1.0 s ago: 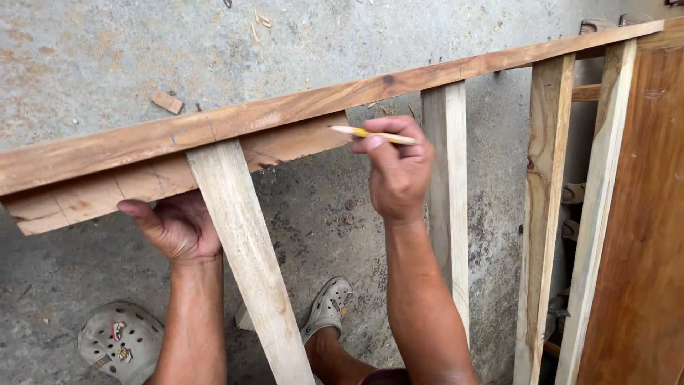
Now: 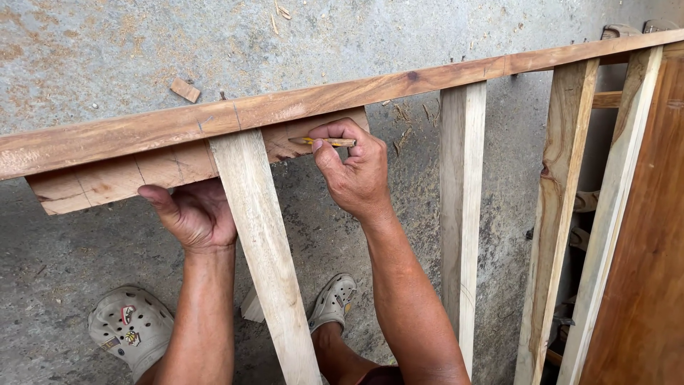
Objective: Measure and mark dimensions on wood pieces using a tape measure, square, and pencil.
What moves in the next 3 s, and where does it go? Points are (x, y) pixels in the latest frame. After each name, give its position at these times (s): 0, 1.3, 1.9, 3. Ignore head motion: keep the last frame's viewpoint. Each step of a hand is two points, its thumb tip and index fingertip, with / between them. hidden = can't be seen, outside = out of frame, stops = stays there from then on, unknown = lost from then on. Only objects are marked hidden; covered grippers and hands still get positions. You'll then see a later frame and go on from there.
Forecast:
short reddish wood board with pencil marks: (198, 161) (145, 177) (154, 175) (191, 170)
yellow pencil: (323, 141) hidden (343, 183) (365, 159)
left hand: (144, 198)/(170, 139) (82, 219)/(103, 147) (98, 211)/(123, 137) (156, 196)/(165, 144)
right hand: (318, 140)/(316, 134) (328, 139)/(310, 134) (337, 145)/(319, 140) (353, 155)/(348, 143)

